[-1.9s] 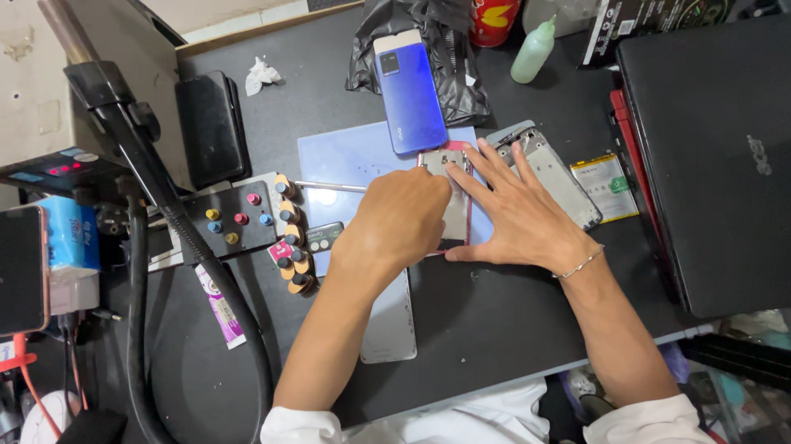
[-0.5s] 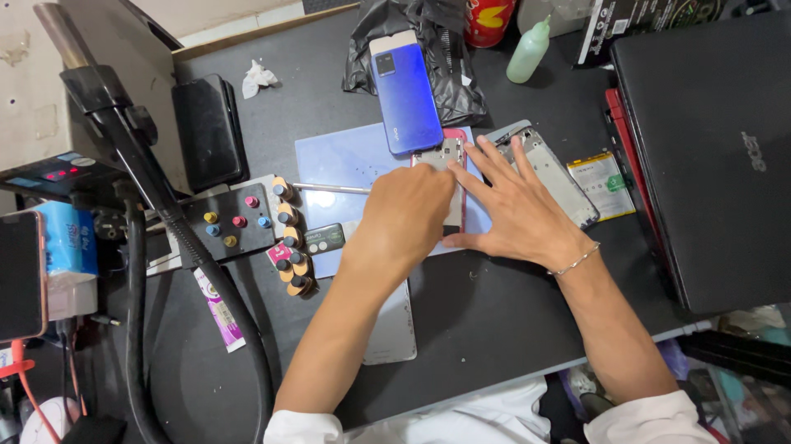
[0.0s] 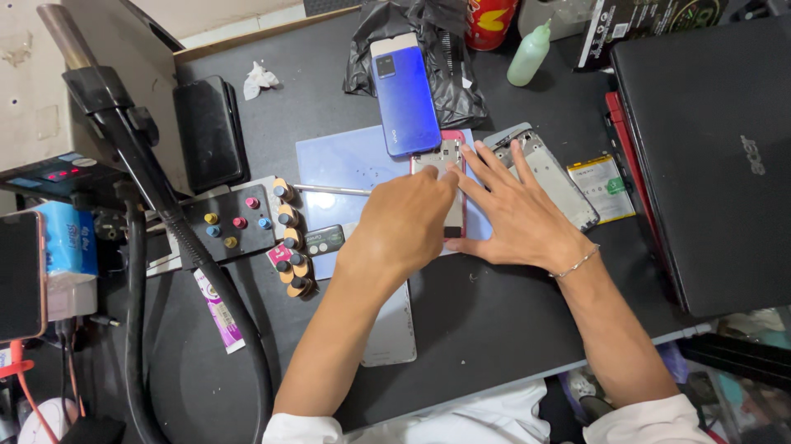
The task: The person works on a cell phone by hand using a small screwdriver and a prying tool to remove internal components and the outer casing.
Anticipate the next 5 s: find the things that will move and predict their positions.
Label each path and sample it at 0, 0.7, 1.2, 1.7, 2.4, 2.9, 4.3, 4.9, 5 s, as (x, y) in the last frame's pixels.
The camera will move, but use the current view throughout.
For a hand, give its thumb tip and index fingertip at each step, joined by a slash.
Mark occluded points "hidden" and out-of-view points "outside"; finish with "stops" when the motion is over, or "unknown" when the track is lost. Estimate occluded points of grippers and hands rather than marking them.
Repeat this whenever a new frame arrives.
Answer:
small black-handled screwdriver: (441, 174) (452, 175) hidden hidden hidden (407, 160) (361, 182) (351, 179) (345, 175)
left hand: (431, 220)/(442, 176) (440, 221)/(452, 195) (435, 220)/(450, 171) (437, 210)/(445, 178) (430, 216)/(430, 190) (426, 200)/(419, 197) (337, 178)/(354, 169) (329, 181)/(340, 166) (323, 180)/(333, 164)
right hand: (447, 249)/(453, 166) (451, 238)/(456, 174) (460, 240)/(461, 190) (459, 238)/(456, 187) (458, 239)/(453, 182) (459, 245)/(436, 217) (404, 206)/(401, 189) (386, 192)/(383, 186) (386, 193)/(380, 187)

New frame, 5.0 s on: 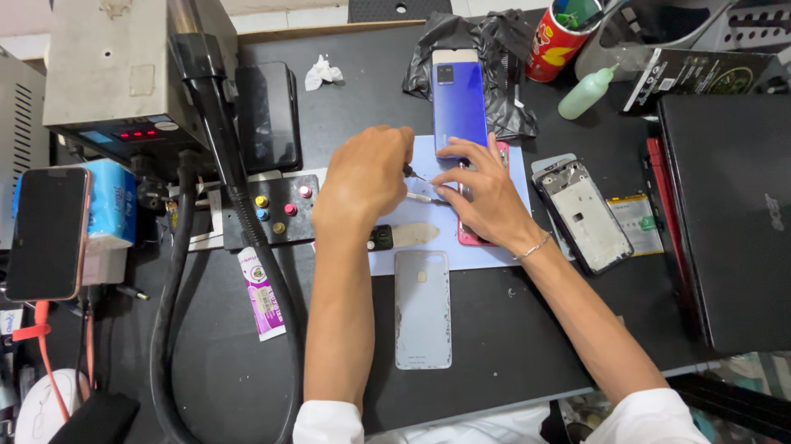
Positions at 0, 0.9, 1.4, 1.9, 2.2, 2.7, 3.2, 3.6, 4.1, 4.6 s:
small black-handled screwdriver: (410, 171) (410, 171) (469, 164) (471, 165) (473, 165) hidden hidden hidden hidden (475, 165)
opened pink phone frame: (482, 192) (482, 192) (486, 192) (490, 191) (491, 191) (497, 189) stops
left hand: (388, 173)/(401, 159) (392, 174)/(398, 166) (452, 202)/(454, 198) (457, 203)/(459, 199) (460, 207)/(464, 199) (474, 205)/(475, 198) (478, 218)/(480, 191) (482, 213)/(493, 188) (477, 202)/(478, 181) (478, 212)/(494, 181)
right hand: (442, 195)/(437, 188) (485, 205)/(475, 182) (497, 250)/(488, 224) (501, 251)/(493, 226) stops

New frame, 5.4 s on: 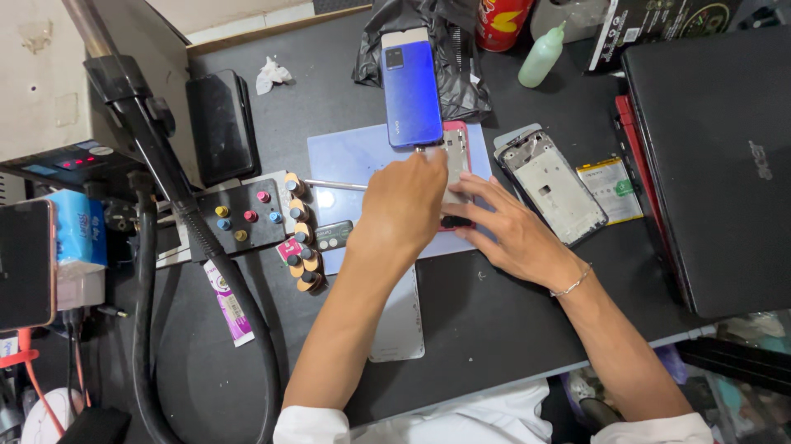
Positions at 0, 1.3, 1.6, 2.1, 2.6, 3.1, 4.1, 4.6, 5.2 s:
small black-handled screwdriver: (419, 152) (419, 152) (418, 153) (418, 151) (419, 152) (418, 155) hidden hidden (366, 177)
left hand: (431, 198)/(430, 172) (421, 194)/(410, 187) (412, 192)/(408, 187) (408, 188)/(413, 184) (438, 196)/(424, 186) (419, 207)/(417, 189) (427, 217)/(425, 190) (409, 193)/(400, 187) (346, 179)/(356, 163)
right hand: (464, 237)/(446, 209) (461, 236)/(446, 212) (461, 235)/(445, 211) (461, 237)/(445, 213) (466, 237)/(445, 210) (466, 238)/(439, 225) (474, 246)/(437, 222) (471, 243)/(434, 220) (436, 220)/(431, 193)

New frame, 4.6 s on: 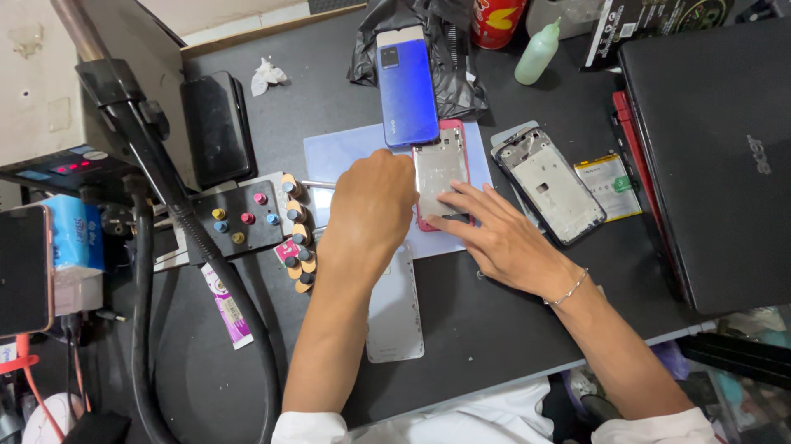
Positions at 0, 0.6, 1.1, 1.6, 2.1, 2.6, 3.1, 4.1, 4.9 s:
small black-handled screwdriver: hidden (361, 178) (356, 177) (338, 177) (336, 175) (368, 176) hidden hidden hidden
left hand: (405, 193)/(396, 187) (341, 180)/(352, 164) (334, 182)/(345, 165) (315, 187)/(325, 165) (313, 187)/(323, 165) (363, 174)/(354, 170) (433, 210)/(422, 203) (446, 205)/(443, 202) (457, 206)/(457, 201)
right hand: (468, 242)/(431, 220) (432, 220)/(427, 192) (386, 189)/(384, 176) (384, 185)/(382, 180) (391, 185)/(378, 176) (450, 210)/(441, 186) (465, 241)/(456, 221) (465, 237)/(462, 217) (469, 236)/(469, 217)

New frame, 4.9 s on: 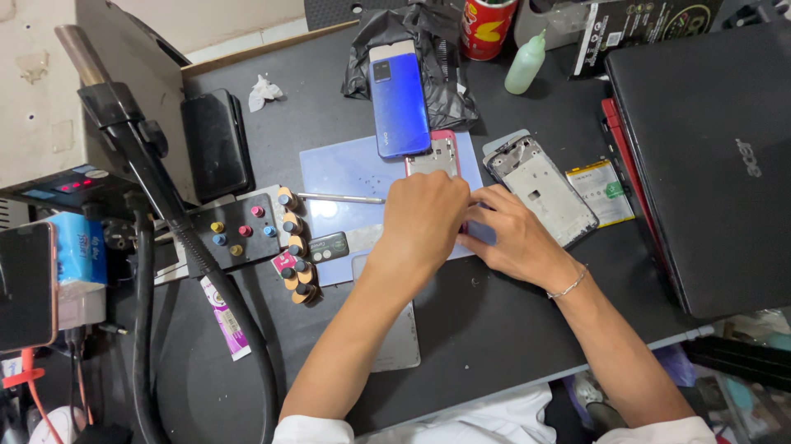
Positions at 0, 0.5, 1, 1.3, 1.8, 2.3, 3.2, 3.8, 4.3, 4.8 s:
small black-handled screwdriver: hidden hidden hidden hidden hidden hidden (352, 190) (350, 190) (332, 186) (334, 182)
opened pink phone frame: (435, 170) (439, 172) (440, 176) (439, 176) (439, 177) (439, 180) (428, 189) stops
left hand: (449, 210)/(448, 205) (444, 199)/(439, 187) (433, 219)/(441, 189) (441, 230)/(447, 192) (435, 210)/(432, 190) (426, 214)/(421, 206) (328, 201)/(343, 182) (327, 202)/(338, 183) (311, 202)/(322, 181) (317, 197)/(322, 180)
right hand: (461, 240)/(460, 221) (457, 241)/(454, 221) (457, 242)/(455, 221) (458, 242)/(457, 223) (457, 242)/(456, 223) (465, 245)/(446, 236) (422, 210)/(422, 194) (379, 199)/(381, 191) (384, 197)/(379, 190) (399, 192)/(390, 179)

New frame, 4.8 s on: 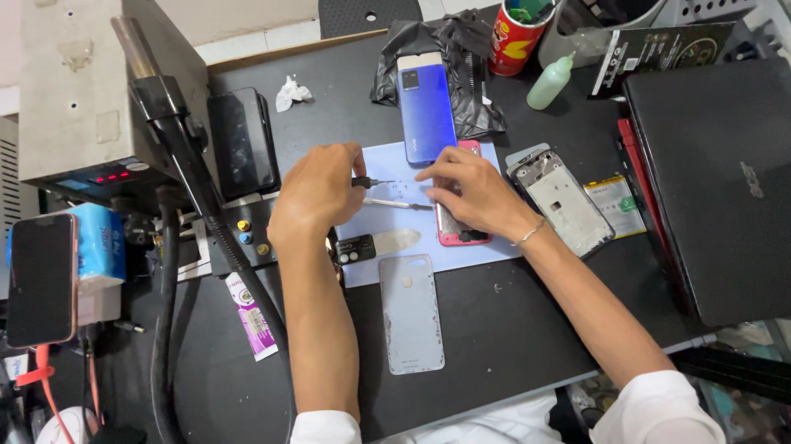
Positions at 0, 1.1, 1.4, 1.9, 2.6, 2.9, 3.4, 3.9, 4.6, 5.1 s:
opened pink phone frame: (460, 192) (474, 192) (478, 191) (482, 191) (483, 191) (484, 190) (483, 191) (483, 191) (460, 181) (463, 179)
left hand: (349, 196)/(353, 180) (464, 215)/(456, 208) (470, 216)/(462, 207) (472, 216)/(463, 205) (474, 215)/(465, 205) (471, 215)/(464, 206) (472, 214)/(465, 205) (462, 211)/(462, 204) (475, 216)/(476, 208) (480, 227)/(482, 211)
right hand: (429, 194)/(420, 181) (497, 247)/(492, 232) (498, 244)/(496, 231) (498, 244)/(497, 230) (498, 242)/(496, 229) (498, 243)/(495, 230) (498, 244)/(496, 230) (498, 245)/(496, 231) (493, 248)/(492, 216) (496, 245)/(497, 217)

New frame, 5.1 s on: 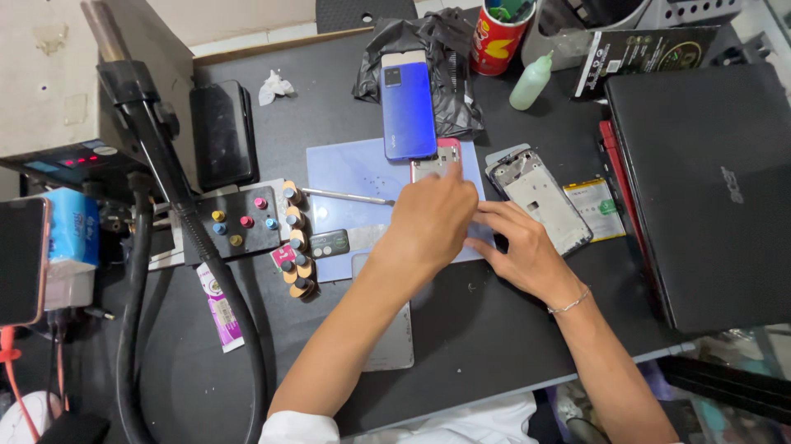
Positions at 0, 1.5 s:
right hand: (471, 243)/(472, 215) (473, 245)/(476, 235)

